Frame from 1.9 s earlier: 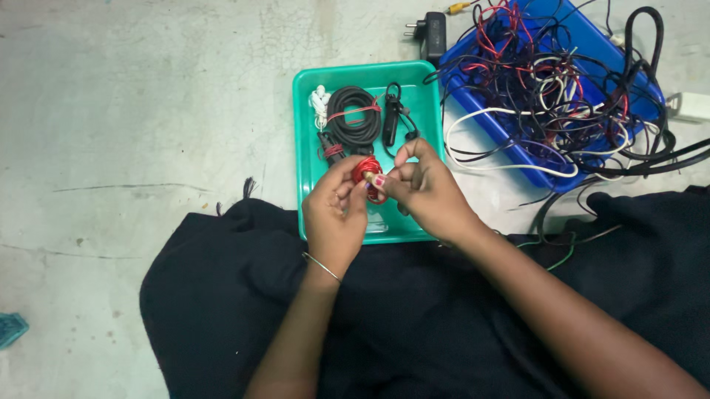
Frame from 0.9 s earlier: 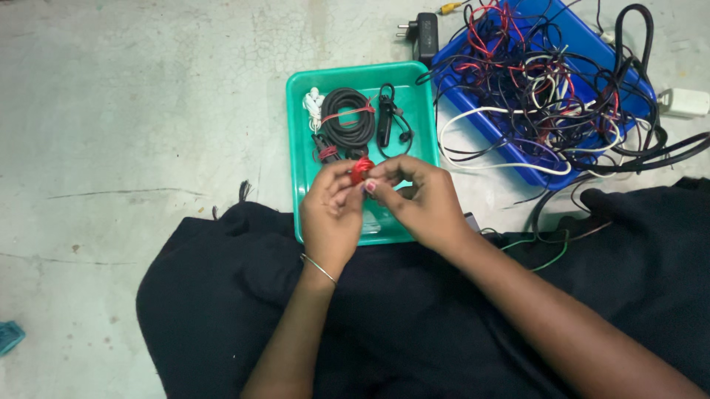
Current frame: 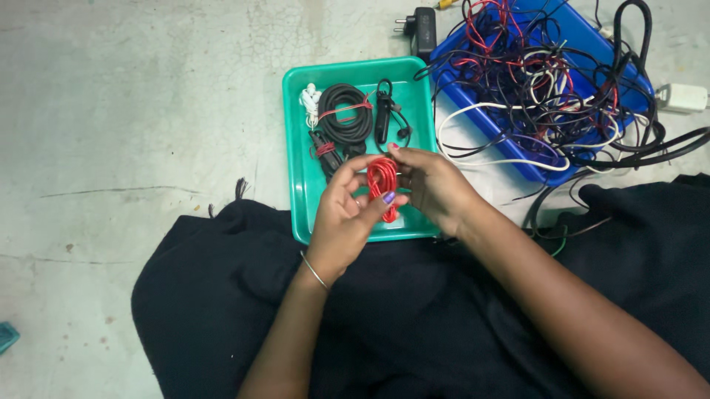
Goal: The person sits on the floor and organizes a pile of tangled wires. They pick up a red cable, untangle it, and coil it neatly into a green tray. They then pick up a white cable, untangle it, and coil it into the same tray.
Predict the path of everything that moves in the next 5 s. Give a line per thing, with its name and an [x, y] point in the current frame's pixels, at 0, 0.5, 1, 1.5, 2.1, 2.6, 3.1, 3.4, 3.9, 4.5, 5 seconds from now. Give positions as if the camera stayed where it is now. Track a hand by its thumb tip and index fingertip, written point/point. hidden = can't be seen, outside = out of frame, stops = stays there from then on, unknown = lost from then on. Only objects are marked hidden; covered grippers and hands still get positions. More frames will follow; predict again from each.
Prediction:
red cable bundle with gold plug: [383, 186] [393, 189] [382, 181] [376, 169] [376, 171] [363, 170] [365, 173] [373, 197] [383, 192] [406, 189] [406, 189]
left hand: [388, 197]/[380, 158] [398, 207]/[395, 166] [393, 199]/[378, 177] [369, 182]/[361, 160] [353, 173]/[364, 177] [329, 164]/[337, 160] [331, 163]/[341, 164] [352, 167]/[348, 162] [377, 185]/[369, 172] [377, 178]/[372, 166] [379, 178]/[374, 167]
right hand: [397, 146]/[386, 161] [412, 131]/[403, 149] [390, 153]/[398, 139] [397, 161]/[385, 153] [390, 170]/[379, 152] [389, 190]/[365, 173] [399, 203]/[375, 193] [391, 208]/[374, 194] [537, 109]/[538, 79] [467, 165]/[460, 122] [461, 97]/[466, 59]

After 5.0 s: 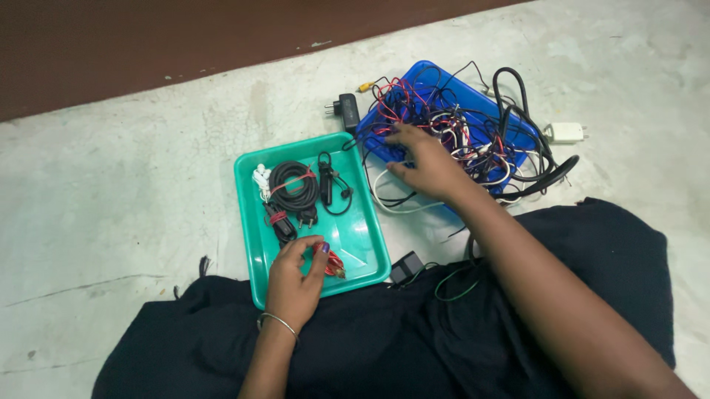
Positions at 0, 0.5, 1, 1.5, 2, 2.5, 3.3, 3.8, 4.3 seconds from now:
long thin red cable: [396, 102] [407, 110] [459, 101] [419, 159] [188, 148] [204, 239] [354, 225] [156, 242] [197, 248]
left hand: [326, 249]/[321, 239] [324, 251]/[321, 239] [340, 243]/[338, 227] [398, 164]/[403, 162] outside outside [330, 205]/[342, 219] outside/[69, 286] [82, 223]/[135, 243]
right hand: [388, 168]/[386, 137] [412, 118]/[415, 116] [476, 70]/[473, 77] [413, 195]/[402, 88] [422, 157]/[422, 136] [423, 154]/[425, 116] [408, 126]/[414, 100] [385, 166]/[380, 144] [363, 252]/[354, 243]

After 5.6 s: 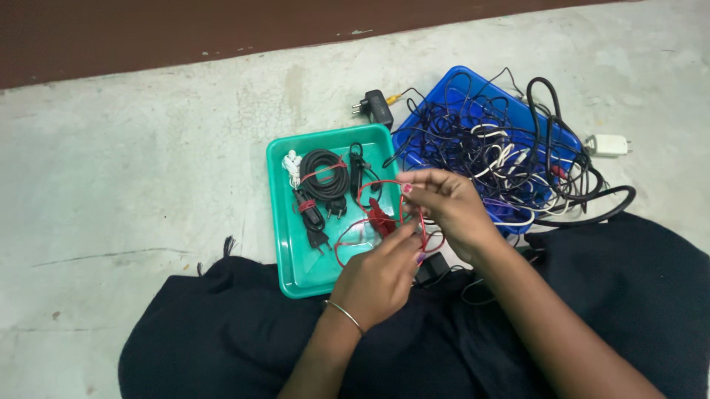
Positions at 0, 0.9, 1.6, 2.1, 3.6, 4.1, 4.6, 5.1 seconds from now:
long thin red cable: [388, 216] [370, 216] [389, 221] [381, 223] [385, 226] [390, 223] [344, 215] [325, 229]
left hand: [413, 258]/[418, 237] [330, 207]/[323, 200] [381, 241]/[371, 204] [355, 234]/[376, 220] [371, 225]/[384, 202] [379, 234]/[402, 213] [319, 206]/[324, 200] [291, 196]/[300, 188]
right hand: [410, 190]/[400, 178] [414, 175]/[417, 164] [406, 182]/[396, 174] [433, 160]/[431, 153] [406, 180]/[405, 195] [400, 169]/[403, 181] [365, 227]/[363, 232] [347, 267]/[357, 265]

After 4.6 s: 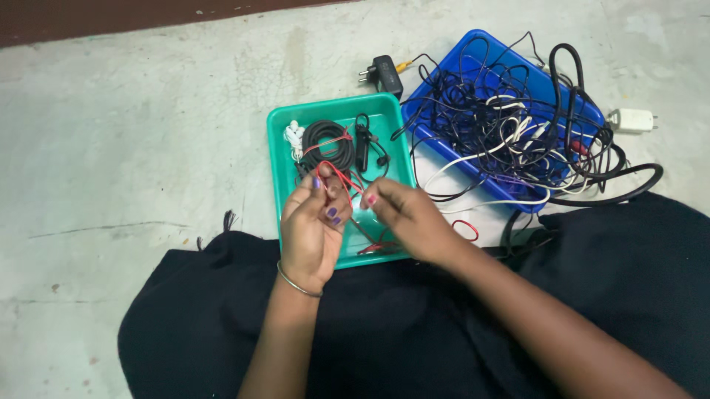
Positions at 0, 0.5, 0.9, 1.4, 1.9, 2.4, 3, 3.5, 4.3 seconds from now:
long thin red cable: [349, 191] [329, 205] [359, 205] [380, 209] [324, 194] [361, 194] [374, 190] [339, 211] [344, 156]
left hand: [323, 180]/[329, 174] [293, 168]/[302, 161] [357, 184]/[365, 177] [374, 213]/[387, 219] [298, 168]/[309, 164] [349, 194]/[356, 183] [346, 175]/[359, 194] [319, 169]/[325, 165] [293, 176]/[288, 172]
right hand: [371, 203]/[369, 209] [352, 245]/[362, 243] [380, 202]/[379, 196] [385, 206]/[389, 193] [353, 247]/[349, 242] [379, 223]/[377, 225] [399, 155]/[395, 163] [348, 243]/[358, 246] [430, 171]/[412, 158]

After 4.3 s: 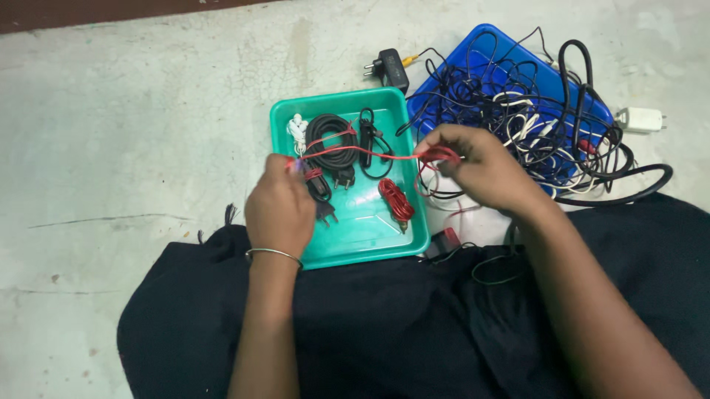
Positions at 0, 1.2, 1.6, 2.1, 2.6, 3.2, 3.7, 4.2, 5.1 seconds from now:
long thin red cable: [349, 151] [296, 167] [285, 189] [363, 186] [371, 188] [310, 179] [356, 198] [365, 211] [367, 189]
left hand: [298, 170]/[293, 166] [174, 202]/[178, 183] [160, 200]/[166, 194] [357, 193]/[346, 185] [360, 183]/[366, 201] [291, 157]/[300, 149] [353, 189]/[366, 192] [365, 196]/[387, 196] [348, 177]/[367, 181]
right hand: [435, 167]/[418, 154] [653, 76]/[679, 76] [621, 87]/[649, 74] [702, 68]/[709, 64] [422, 170]/[391, 145] [361, 231]/[363, 221] [390, 193]/[385, 181] [382, 198]/[382, 185] [386, 167]/[381, 169]

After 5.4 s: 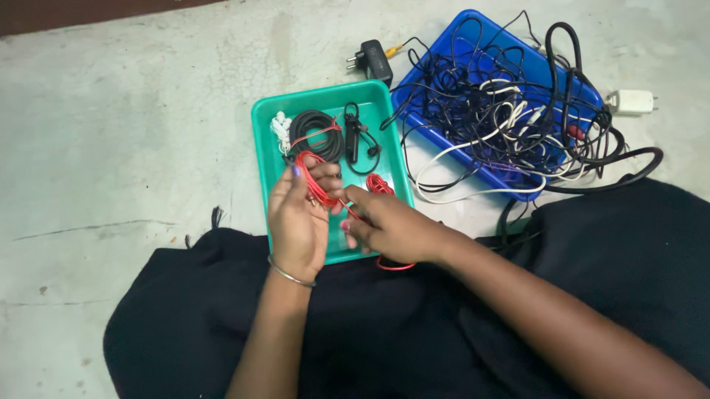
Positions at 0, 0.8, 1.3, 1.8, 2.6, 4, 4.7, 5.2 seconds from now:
long thin red cable: [318, 183] [359, 182] [360, 190] [350, 190] [344, 221] [366, 213] [359, 212] [355, 210]
left hand: [296, 165]/[314, 162] [356, 190]/[352, 185] [364, 200]/[359, 200] [345, 198]/[339, 202] [343, 190]/[353, 207] [359, 190]/[372, 211] [350, 193]/[363, 207] [340, 183]/[355, 195]
right hand: [346, 226]/[341, 216] [374, 221]/[371, 214] [386, 210]/[371, 197] [429, 149]/[425, 126] [358, 203]/[331, 177] [374, 176]/[373, 184] [367, 203]/[356, 189] [361, 199]/[361, 194]

